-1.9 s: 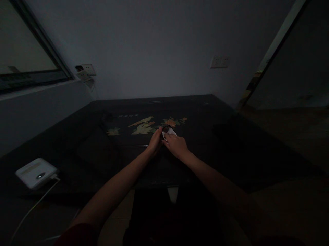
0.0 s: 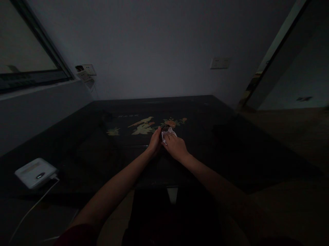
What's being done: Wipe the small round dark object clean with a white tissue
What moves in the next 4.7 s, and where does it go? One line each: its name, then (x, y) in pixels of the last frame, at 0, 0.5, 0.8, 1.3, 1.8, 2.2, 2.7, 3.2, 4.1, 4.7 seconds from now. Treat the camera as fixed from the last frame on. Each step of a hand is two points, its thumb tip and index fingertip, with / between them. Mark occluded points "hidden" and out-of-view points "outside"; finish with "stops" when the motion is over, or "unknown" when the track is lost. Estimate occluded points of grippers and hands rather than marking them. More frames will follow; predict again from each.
small round dark glass dish: (166, 133) (166, 133) (166, 133) (165, 133) (167, 133) (164, 131) (156, 127) (163, 127) (170, 135) (172, 132)
white tissue: (168, 135) (167, 134) (167, 135) (167, 134) (169, 134) (170, 130) (162, 138) (166, 147) stops
left hand: (161, 127)/(166, 129) (161, 126)/(168, 127) (161, 126)/(169, 128) (160, 126)/(167, 129) (163, 128)/(165, 131) (160, 125)/(162, 128) (149, 121)/(155, 123) (159, 123)/(160, 123) (167, 132)/(169, 129) (160, 126)/(162, 125)
right hand: (163, 143)/(163, 136) (162, 144)/(162, 133) (163, 144)/(161, 134) (163, 143)/(161, 136) (167, 139)/(164, 136) (170, 137)/(165, 135) (168, 142)/(160, 140) (173, 128)/(172, 132) (173, 128)/(168, 128) (175, 127)/(173, 126)

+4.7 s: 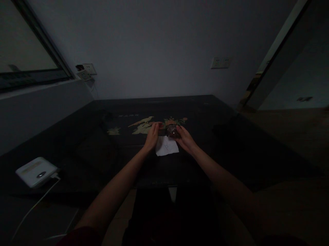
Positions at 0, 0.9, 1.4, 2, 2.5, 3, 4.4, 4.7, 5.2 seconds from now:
white tissue: (167, 146) (163, 137) (166, 141) (166, 135) (165, 132) (167, 130) stops
left hand: (161, 125)/(163, 125) (159, 130)/(159, 132) (164, 128)/(169, 125) (165, 126)/(169, 124) (164, 126)/(169, 123) (167, 130)/(170, 123) stops
right hand: (176, 126)/(174, 126) (183, 123)/(180, 125) (178, 127)/(176, 128) (173, 130)/(173, 129) (172, 130)/(171, 130) (172, 130)/(171, 129) (170, 131)/(169, 130) (169, 132)/(168, 129) (168, 133)/(168, 129)

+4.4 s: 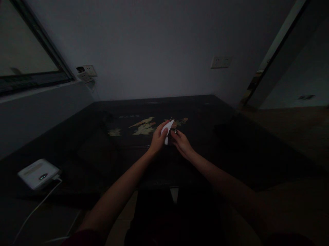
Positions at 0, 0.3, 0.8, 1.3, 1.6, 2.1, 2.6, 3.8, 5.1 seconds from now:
left hand: (168, 128)/(170, 122) (166, 128)/(170, 123) (168, 129)/(171, 123) (162, 125)/(167, 122) (159, 125)/(167, 125) (160, 125)/(167, 126) (167, 129)/(170, 127) (160, 126)/(166, 128) (165, 128)/(169, 127)

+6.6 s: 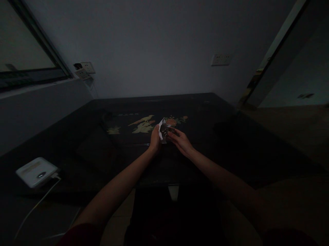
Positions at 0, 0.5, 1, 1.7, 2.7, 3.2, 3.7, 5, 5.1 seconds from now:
white tissue: (161, 129) (168, 130) (161, 129) (160, 130) (162, 130) (161, 130) (168, 130) (161, 130) (161, 130)
left hand: (158, 124)/(164, 125) (166, 128)/(170, 126) (158, 124)/(163, 125) (158, 125)/(163, 126) (160, 124)/(164, 122) (158, 125)/(164, 126) (165, 128)/(169, 126) (159, 124)/(165, 125) (159, 124)/(165, 126)

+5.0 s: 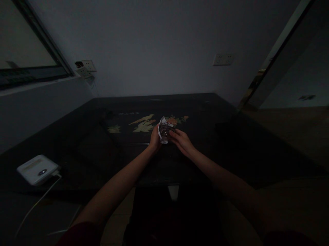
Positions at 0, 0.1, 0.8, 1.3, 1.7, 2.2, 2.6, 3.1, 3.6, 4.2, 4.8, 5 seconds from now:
white tissue: (161, 129) (161, 129) (169, 129) (162, 129) (161, 129) (169, 130) (167, 130) (161, 130) (161, 129) (169, 130) (163, 129) (161, 128)
left hand: (159, 123)/(166, 125) (160, 123)/(165, 125) (166, 127)/(171, 125) (160, 124)/(165, 125) (160, 124)/(166, 124) (167, 127)/(171, 126) (165, 126)/(169, 126) (159, 123)/(165, 125) (160, 123)/(164, 125) (168, 127)/(172, 128) unknown

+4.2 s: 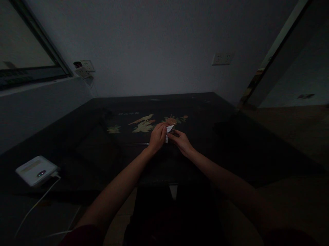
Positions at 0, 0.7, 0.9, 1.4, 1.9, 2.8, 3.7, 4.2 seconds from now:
small round dark glass dish: (171, 133) (165, 132) (163, 132) (164, 132) (168, 131) (166, 130) (167, 133) (169, 132)
white tissue: (169, 130) (162, 129) (161, 128) (161, 128) (161, 129) (161, 129) (162, 130) (166, 130)

